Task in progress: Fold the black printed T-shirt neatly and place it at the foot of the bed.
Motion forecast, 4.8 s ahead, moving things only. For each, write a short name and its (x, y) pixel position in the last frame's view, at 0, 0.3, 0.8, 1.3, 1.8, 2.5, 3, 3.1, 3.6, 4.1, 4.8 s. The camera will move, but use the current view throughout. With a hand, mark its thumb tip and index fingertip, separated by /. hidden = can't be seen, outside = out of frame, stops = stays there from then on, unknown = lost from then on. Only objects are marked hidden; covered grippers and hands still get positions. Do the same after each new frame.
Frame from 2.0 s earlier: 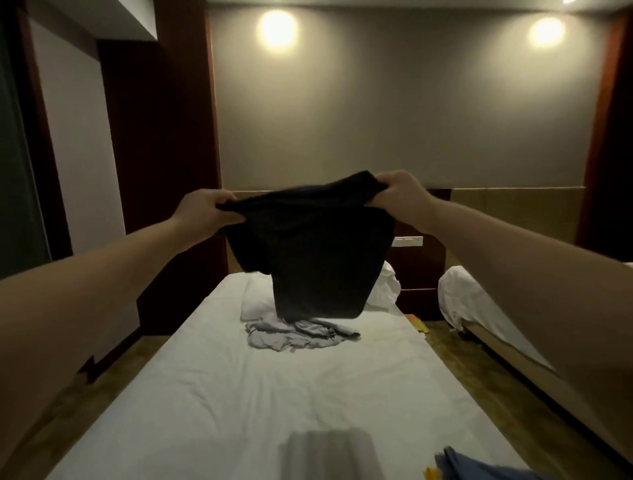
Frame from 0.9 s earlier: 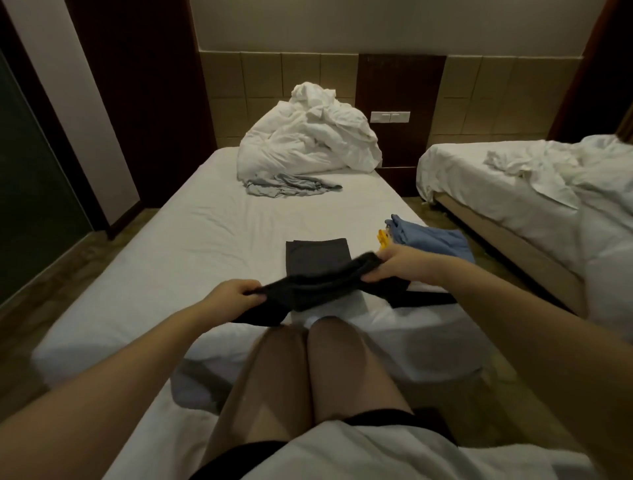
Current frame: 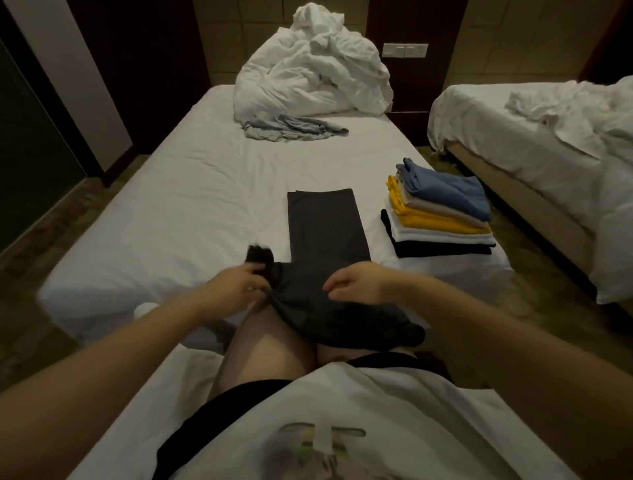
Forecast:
black T-shirt: (326, 259) (324, 264) (337, 264) (329, 268) (331, 260) (334, 266) (330, 244) (332, 250) (334, 208) (328, 238) (324, 225)
left hand: (262, 291)/(271, 288) (254, 300)/(269, 295) (314, 331)/(333, 319) (311, 272)/(300, 266) (316, 297)/(312, 271) (292, 317)/(305, 291) (303, 300)/(299, 290) (302, 307)/(311, 297) (311, 199)/(321, 201) (304, 214)/(298, 220) (304, 236)/(293, 240)
right hand: (329, 293)/(321, 290) (317, 298)/(308, 300) (357, 256)/(364, 268) (319, 254)/(325, 241) (336, 271)/(345, 253) (361, 339)/(341, 313) (363, 268)/(377, 289) (360, 284)/(374, 299) (340, 178)/(352, 189) (333, 197)/(342, 198) (347, 235)/(364, 230)

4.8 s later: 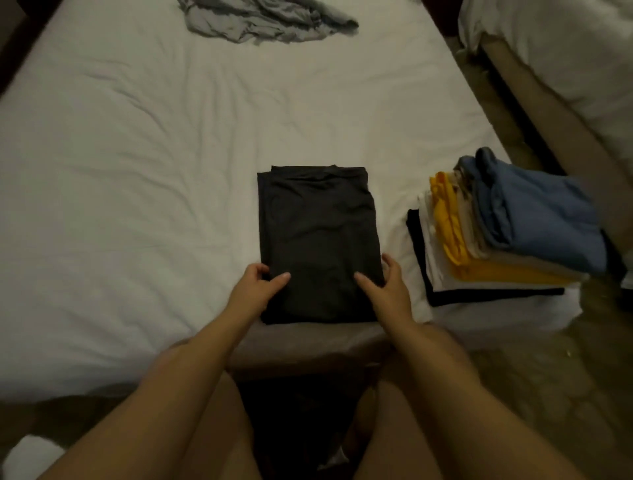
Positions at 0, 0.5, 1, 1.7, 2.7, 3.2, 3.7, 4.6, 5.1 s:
black T-shirt: (319, 245) (323, 274) (313, 357) (310, 327) (307, 273) (339, 271) outside (542, 208) (560, 204)
left hand: (288, 271)/(270, 266) (269, 333)/(263, 302) (248, 423)/(255, 379) (232, 318)/(232, 328) (267, 265)/(234, 239) (286, 264)/(285, 230) (589, 240)/(546, 151) (530, 189)/(486, 150) (541, 134)/(505, 68)
right hand: (356, 271)/(382, 252) (369, 337)/(385, 301) (364, 431)/(364, 397) (381, 313)/(377, 316) (347, 260)/(374, 235) (398, 238)/(414, 191) outside (586, 194)/(597, 170) (596, 123)/(603, 78)

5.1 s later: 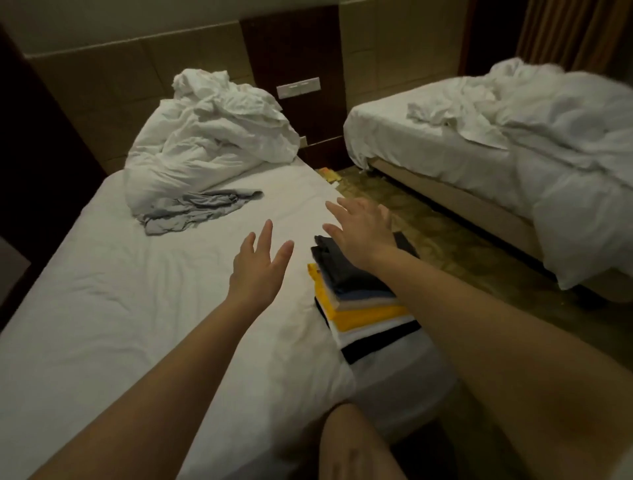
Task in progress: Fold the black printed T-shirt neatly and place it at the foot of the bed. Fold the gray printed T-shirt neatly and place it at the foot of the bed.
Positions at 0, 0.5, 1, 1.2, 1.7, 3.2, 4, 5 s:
gray printed T-shirt: (196, 210) (196, 210) (196, 210) (196, 210) (190, 208) (181, 445) (123, 263) (143, 289)
left hand: (287, 238)/(266, 215) (194, 274)/(176, 261) (188, 246)/(176, 236) (185, 236)/(177, 228) (179, 225)/(178, 233) (101, 306)/(116, 284) outside outside
right hand: (326, 220)/(325, 199) (229, 252)/(239, 239) (209, 240)/(223, 226) (198, 233)/(209, 217) (205, 221)/(204, 220) (145, 289)/(113, 291) outside outside

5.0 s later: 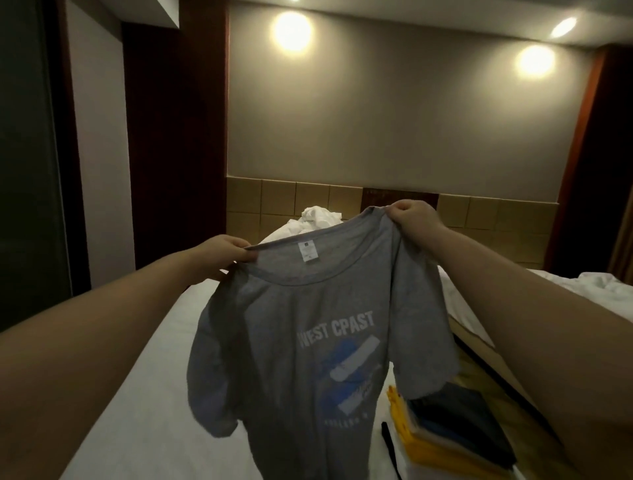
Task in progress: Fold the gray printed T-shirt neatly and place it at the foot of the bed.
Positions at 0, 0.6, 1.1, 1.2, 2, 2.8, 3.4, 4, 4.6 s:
gray printed T-shirt: (321, 346) (310, 377) (298, 391) (297, 392) (296, 399) (337, 273) (324, 286) (314, 366) (312, 427)
left hand: (260, 254)/(263, 260) (251, 260)/(254, 280) (251, 290)/(248, 292) (252, 290)/(248, 289) (260, 289)/(256, 286) (258, 135)/(258, 139) (266, 159)/(263, 167) (274, 260)/(278, 265) (307, 316)/(309, 328)
right hand: (385, 206)/(381, 212) (371, 278)/(365, 283) (357, 281)/(353, 286) (355, 283)/(350, 288) (359, 291)/(359, 293) (428, 131)/(420, 135) (409, 149)/(401, 154) (381, 256)/(382, 264) (313, 324)/(308, 331)

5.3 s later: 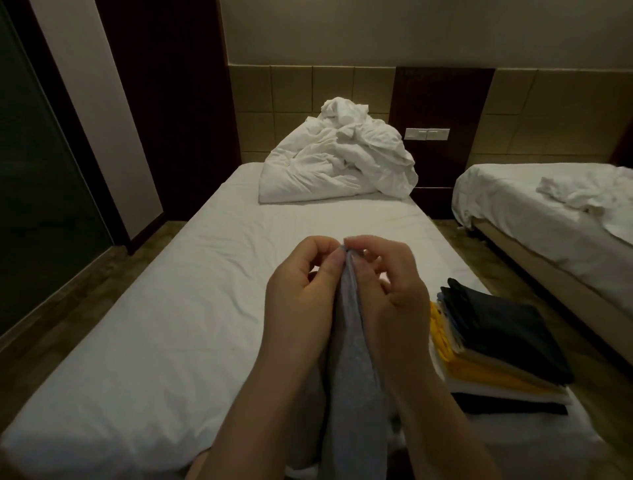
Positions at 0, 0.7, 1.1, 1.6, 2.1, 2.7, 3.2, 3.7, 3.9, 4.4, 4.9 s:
gray printed T-shirt: (348, 381) (333, 355) (366, 212) (389, 230) (383, 262) (413, 265) (419, 275) (399, 309) (398, 318) (417, 343) (423, 341)
left hand: (344, 243)/(356, 255) (324, 212)/(333, 217) (343, 98)/(325, 54) (360, 121)/(360, 122) (355, 150)/(374, 176) (370, 203)/(386, 210) (395, 229)/(402, 233) (347, 186)/(353, 212) (356, 193)/(358, 222) (377, 268)/(356, 285) (384, 300)/(376, 316)
right hand: (350, 252)/(345, 243) (332, 216)/(330, 217) outside outside (419, 44)/(417, 50) (428, 76)/(423, 82) (434, 107)/(439, 103) (452, 164)/(459, 168) (467, 163)/(477, 169) (460, 185)/(450, 183) (458, 169)/(446, 168)

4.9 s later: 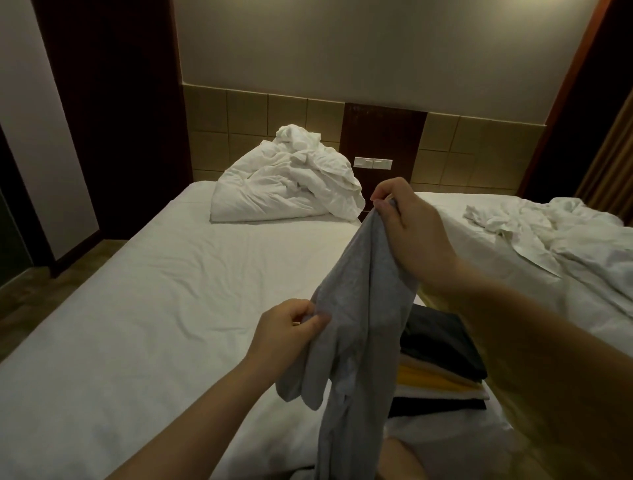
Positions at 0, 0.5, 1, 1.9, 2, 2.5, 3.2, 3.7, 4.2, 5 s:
gray printed T-shirt: (356, 341) (364, 342) (351, 329) (308, 269) (308, 269) (340, 226) (308, 225) (331, 285) (348, 258) (293, 283)
left hand: (325, 308)/(317, 323) (306, 329)/(306, 343) (254, 260)/(262, 278) (207, 129)/(198, 135) (201, 120)/(192, 125) (180, 105)/(179, 108) (185, 69)/(190, 73) (241, 164)/(237, 152) (215, 174)/(216, 155) (155, 137)/(174, 149)
right hand: (380, 195)/(372, 194) (395, 201)/(391, 197) (417, 196)/(414, 190) (409, 155)/(411, 135) (407, 129)/(416, 127) (456, 30)/(426, 76) (439, 31)/(431, 12) (413, 108)/(407, 108) (436, 144)/(413, 130) (416, 134)/(371, 147)

